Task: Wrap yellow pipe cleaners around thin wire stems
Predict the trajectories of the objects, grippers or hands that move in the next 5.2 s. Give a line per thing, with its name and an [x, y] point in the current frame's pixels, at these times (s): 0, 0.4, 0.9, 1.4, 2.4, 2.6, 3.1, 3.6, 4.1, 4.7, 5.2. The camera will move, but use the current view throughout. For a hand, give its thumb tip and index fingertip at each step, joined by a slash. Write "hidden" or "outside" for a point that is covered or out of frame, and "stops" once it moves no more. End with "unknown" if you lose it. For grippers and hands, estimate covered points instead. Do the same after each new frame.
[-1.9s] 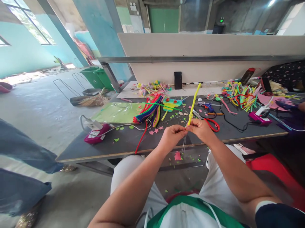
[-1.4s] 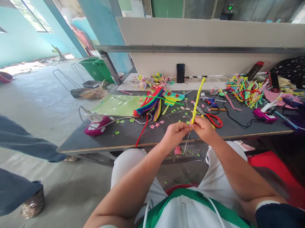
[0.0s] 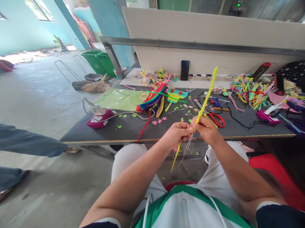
wire stems wrapped with yellow pipe cleaner: [198, 120] [194, 117] [197, 118] [199, 119] [200, 120] [200, 122] [198, 118] [203, 122] [210, 134] [214, 140] [220, 151]
left hand: [196, 129]/[191, 133] [192, 127]/[189, 131] [192, 130]/[191, 132] [195, 128]/[192, 133] [197, 131]/[193, 135] [198, 132]/[196, 137] [194, 128]/[190, 132] [200, 134]/[197, 139] [205, 151]/[200, 155] [209, 158]/[202, 161] [211, 169]/[208, 172]
right hand: [194, 125]/[194, 127] [191, 123]/[194, 124] [192, 123]/[195, 127] [195, 123]/[194, 126] [198, 124]/[197, 128] [200, 125]/[199, 130] [192, 123]/[193, 125] [201, 126]/[200, 130] [206, 143]/[204, 145] [212, 149]/[208, 152] [219, 162]/[214, 165]

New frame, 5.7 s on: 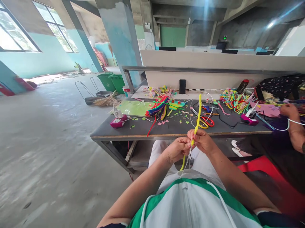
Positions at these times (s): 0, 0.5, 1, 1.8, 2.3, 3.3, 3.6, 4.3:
wire stems wrapped with yellow pipe cleaner: [196, 130] [191, 120] [194, 125] [190, 126] [192, 127] [192, 124] [191, 127] [188, 125]
left hand: [192, 144]/[192, 146] [187, 133]/[186, 136] [189, 137]/[187, 140] [187, 135]/[185, 138] [187, 137]/[186, 140] [185, 136]/[186, 138] [188, 138]/[185, 142] [184, 139]/[182, 142]
right hand: [194, 134]/[193, 139] [188, 130]/[190, 131] [189, 134]/[189, 136] [188, 130]/[190, 132] [187, 132]/[188, 135] [185, 132]/[187, 135] [186, 134]/[186, 137] [183, 134]/[186, 137]

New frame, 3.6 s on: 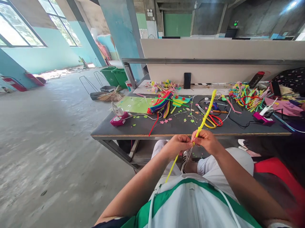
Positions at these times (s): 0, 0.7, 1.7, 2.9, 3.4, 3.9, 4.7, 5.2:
wire stems wrapped with yellow pipe cleaner: [199, 130] [194, 127] [192, 120] [193, 118] [193, 118] [195, 117] [193, 117] [191, 116]
left hand: [195, 144]/[190, 148] [190, 143]/[188, 147] [189, 131]/[185, 135] [190, 130]/[187, 132] [191, 130]/[187, 135] [193, 132]/[189, 135] [191, 129]/[186, 133] [189, 128]/[186, 131]
right hand: [193, 139]/[193, 142] [188, 137]/[192, 140] [187, 125]/[190, 129] [189, 125]/[190, 127] [190, 124]/[189, 127] [190, 125]/[191, 128] [192, 123]/[189, 125] [188, 121]/[191, 125]

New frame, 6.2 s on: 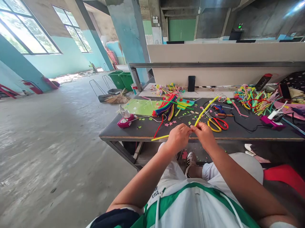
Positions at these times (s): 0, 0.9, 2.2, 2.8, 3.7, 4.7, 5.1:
wire stems wrapped with yellow pipe cleaner: [197, 122] [197, 121] [190, 119] [184, 118] [200, 125] [198, 131] [195, 130]
left hand: [190, 131]/[191, 134] [192, 134]/[191, 137] [194, 128]/[191, 131] [187, 122]/[185, 126] [193, 136]/[193, 140] [194, 142]/[193, 145] [195, 140]/[191, 143]
right hand: [191, 126]/[194, 131] [192, 125]/[196, 130] [190, 131]/[192, 134] [189, 141]/[185, 141] [194, 131]/[195, 135] [195, 135]/[195, 138] [195, 132]/[193, 135]

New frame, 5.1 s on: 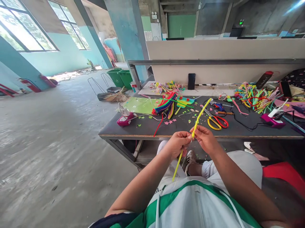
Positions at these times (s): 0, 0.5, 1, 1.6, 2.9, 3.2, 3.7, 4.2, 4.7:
wire stems wrapped with yellow pipe cleaner: [195, 128] [198, 126] [195, 124] [197, 124] [198, 124] [200, 123] [201, 125] [200, 123] [202, 126]
right hand: [195, 130]/[193, 133] [197, 127]/[198, 132] [195, 126]/[193, 130] [196, 127]/[195, 131] [196, 126]/[197, 131] [195, 126]/[201, 133] [198, 128]/[199, 132] stops

